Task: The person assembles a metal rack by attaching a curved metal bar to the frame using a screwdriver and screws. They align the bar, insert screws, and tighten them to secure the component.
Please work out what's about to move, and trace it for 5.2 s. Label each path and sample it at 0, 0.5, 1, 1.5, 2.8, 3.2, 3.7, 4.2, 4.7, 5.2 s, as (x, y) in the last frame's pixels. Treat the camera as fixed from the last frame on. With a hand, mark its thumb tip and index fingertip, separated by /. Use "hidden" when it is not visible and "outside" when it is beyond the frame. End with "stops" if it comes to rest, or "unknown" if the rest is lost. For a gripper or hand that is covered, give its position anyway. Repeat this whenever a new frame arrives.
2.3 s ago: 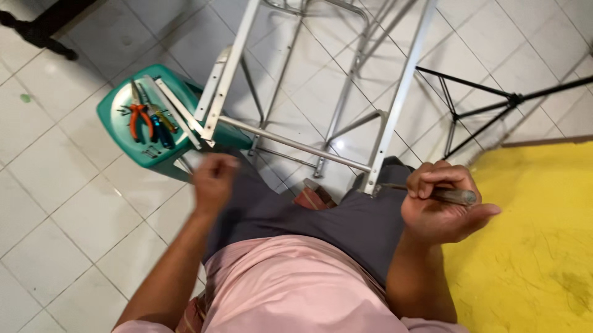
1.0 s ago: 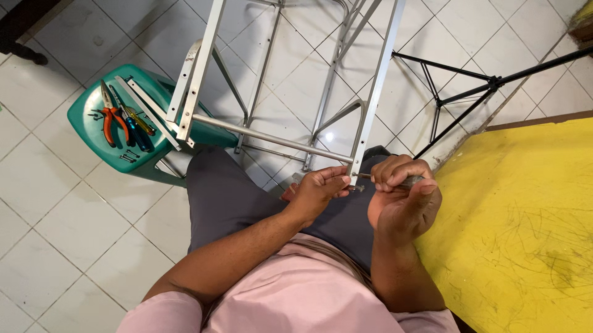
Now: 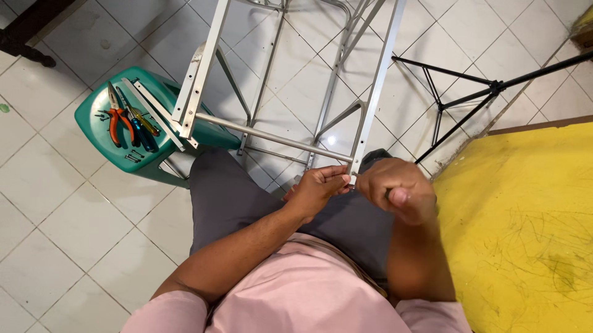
screwdriver with gray handle: (387, 191) (391, 179) (391, 171) (376, 192) (371, 185) (385, 170) (396, 165) (404, 176) (391, 177) (382, 176)
right hand: (401, 181)/(389, 202) (415, 173)/(384, 185) (399, 172)/(388, 167) (388, 200)/(375, 187) (387, 185)/(371, 172) (406, 165)/(381, 160) (426, 167)/(397, 157) (439, 179)/(402, 169) (416, 181)/(383, 170) (415, 179)/(368, 159)

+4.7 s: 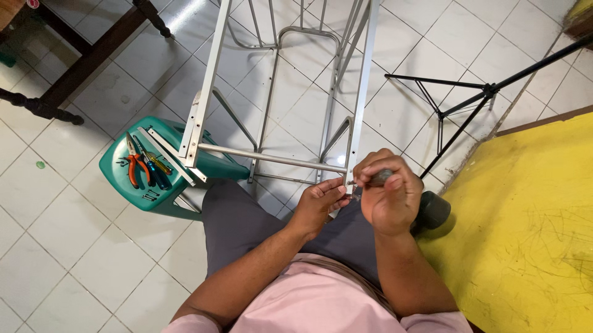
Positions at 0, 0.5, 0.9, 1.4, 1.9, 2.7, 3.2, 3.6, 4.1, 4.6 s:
screwdriver with gray handle: (376, 179) (367, 179) (370, 174) (378, 169) (378, 173) (380, 163) (378, 171) (377, 167) (388, 166) (367, 180)
left hand: (342, 188)/(347, 182) (342, 188)/(347, 183) (342, 188)/(348, 183) (341, 186)/(347, 181) (337, 181)/(346, 180) (338, 179)/(344, 180) (339, 179)/(344, 180) (339, 179)/(344, 180) (332, 177)/(338, 178) (329, 178)/(337, 179)
right hand: (398, 179)/(369, 173) (397, 177)/(354, 164) (395, 170)/(356, 170) (402, 169)/(366, 158) (410, 162)/(374, 163) (408, 165)/(367, 154) (405, 163)/(360, 158) (409, 162)/(363, 167) (369, 158)/(367, 161) (346, 177)/(352, 168)

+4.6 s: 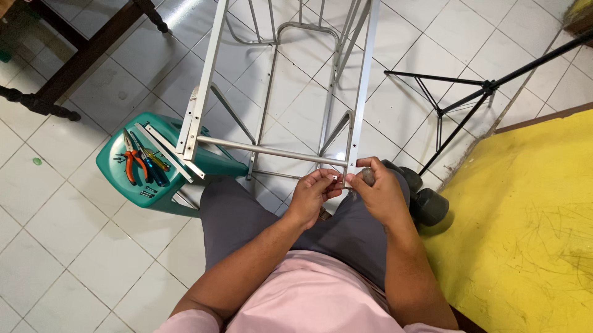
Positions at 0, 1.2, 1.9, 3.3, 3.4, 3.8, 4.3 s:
screwdriver with gray handle: (368, 178) (376, 184) (374, 179) (352, 172) (354, 173) (366, 169) (357, 200)
small silver screw: (351, 177) (351, 177) (349, 176) hidden hidden (350, 174) (325, 192)
left hand: (330, 175)/(338, 177) (343, 182)/(348, 183) (351, 188)/(346, 180) (350, 189)/(345, 184) (352, 190)/(348, 182) (349, 190)/(346, 181) (293, 202)/(308, 179)
right hand: (347, 174)/(354, 166) (357, 175)/(356, 166) (352, 168)/(352, 165) (349, 179)/(358, 173) (347, 179)/(358, 176) (356, 174)/(361, 167) (335, 201)/(334, 196)

